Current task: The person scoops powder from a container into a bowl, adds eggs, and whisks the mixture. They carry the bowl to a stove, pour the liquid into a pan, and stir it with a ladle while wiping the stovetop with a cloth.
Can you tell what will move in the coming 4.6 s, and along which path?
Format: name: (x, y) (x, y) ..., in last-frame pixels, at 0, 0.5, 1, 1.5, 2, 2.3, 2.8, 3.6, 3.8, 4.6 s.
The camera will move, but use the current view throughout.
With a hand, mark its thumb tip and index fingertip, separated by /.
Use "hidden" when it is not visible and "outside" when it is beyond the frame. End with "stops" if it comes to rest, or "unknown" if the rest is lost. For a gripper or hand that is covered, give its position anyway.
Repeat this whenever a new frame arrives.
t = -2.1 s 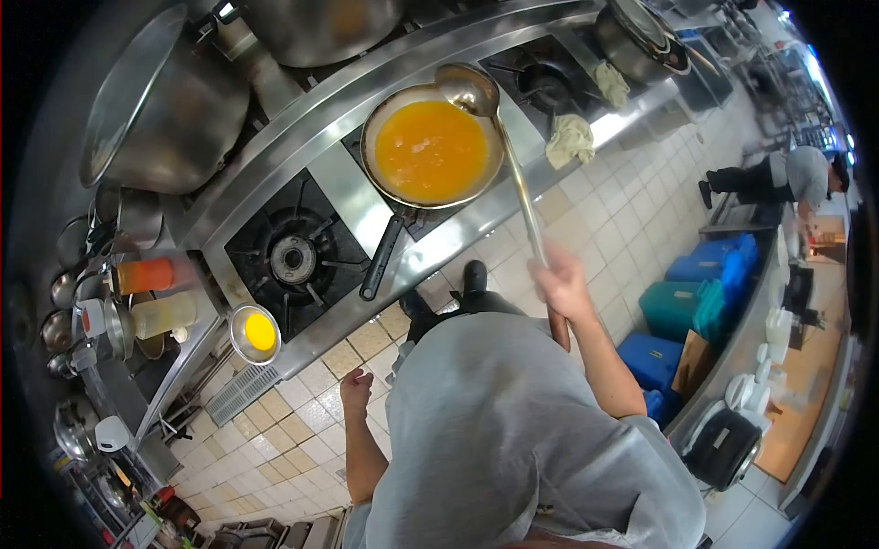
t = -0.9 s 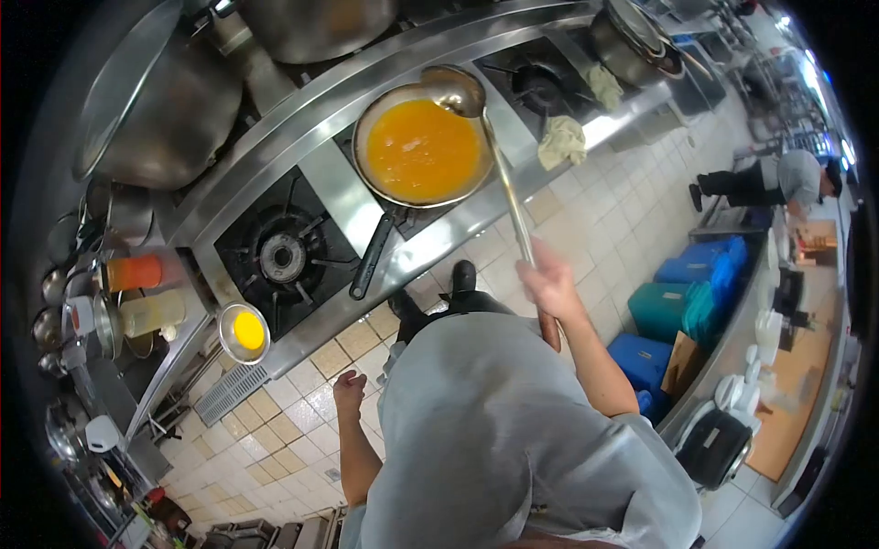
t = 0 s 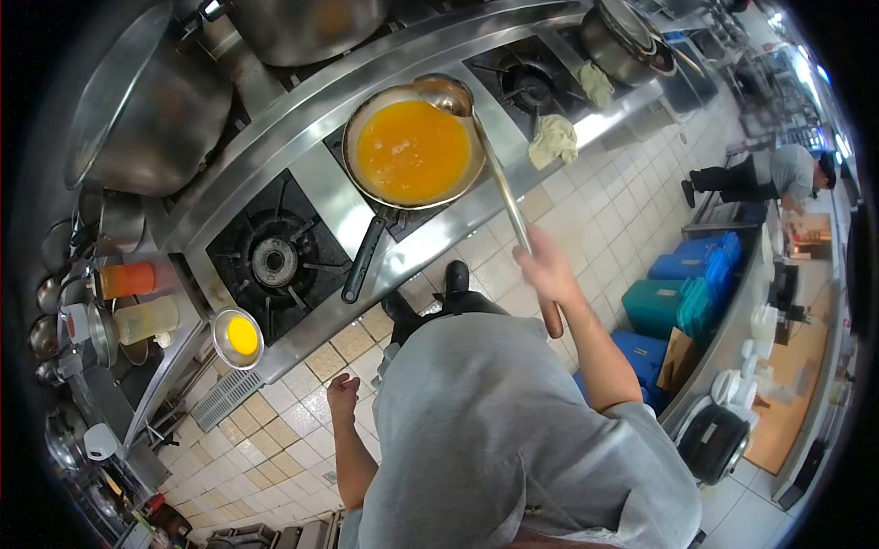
long steel ladle with wooden grip: (500, 185) (485, 194) (457, 214) (452, 220) (492, 194) (509, 185) (489, 185) (464, 218) (483, 228) (505, 231)
right hand: (518, 247)/(515, 227) (502, 244)/(497, 229) (493, 273)/(479, 257) (495, 278)/(473, 263) (522, 269)/(502, 244) (533, 259)/(515, 233) (503, 233)/(500, 217) (509, 274)/(496, 241) (533, 281)/(520, 248) (557, 285)/(546, 254)

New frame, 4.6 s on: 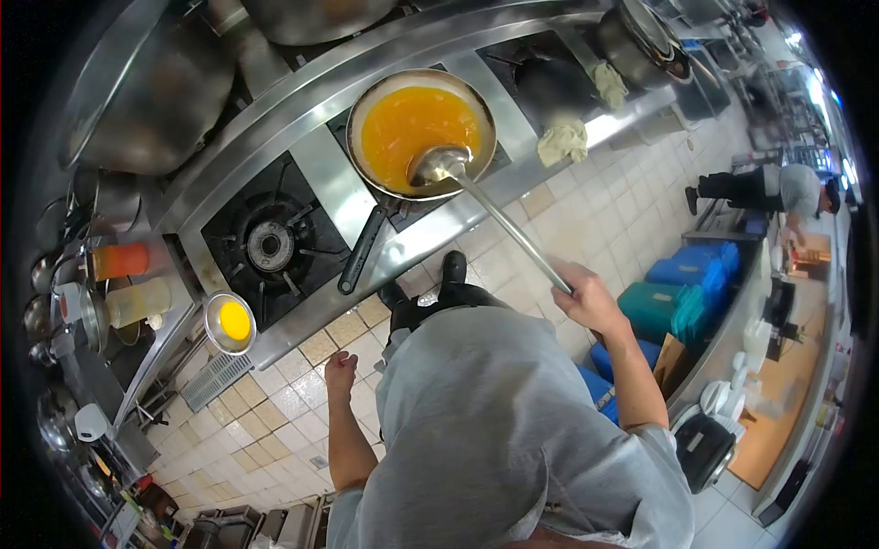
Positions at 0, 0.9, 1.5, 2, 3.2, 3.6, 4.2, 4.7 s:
long steel ladle with wooden grip: (511, 229) (492, 186) (495, 209) (472, 218) (520, 181) (517, 178) (503, 181) (485, 198)
left hand: (355, 353)/(348, 351) (341, 348)/(345, 346) (353, 266)/(357, 266) (337, 258)/(341, 255) (340, 300)/(342, 289) (352, 393)/(345, 392) (339, 372)/(334, 368) (320, 370)/(314, 364)
right hand: (560, 289)/(551, 256) (519, 238)/(518, 206) (521, 269)/(513, 254) (502, 267)/(485, 253) (534, 257)/(530, 227) (531, 256)/(529, 226) (511, 267)/(512, 233) (481, 292)/(490, 257)

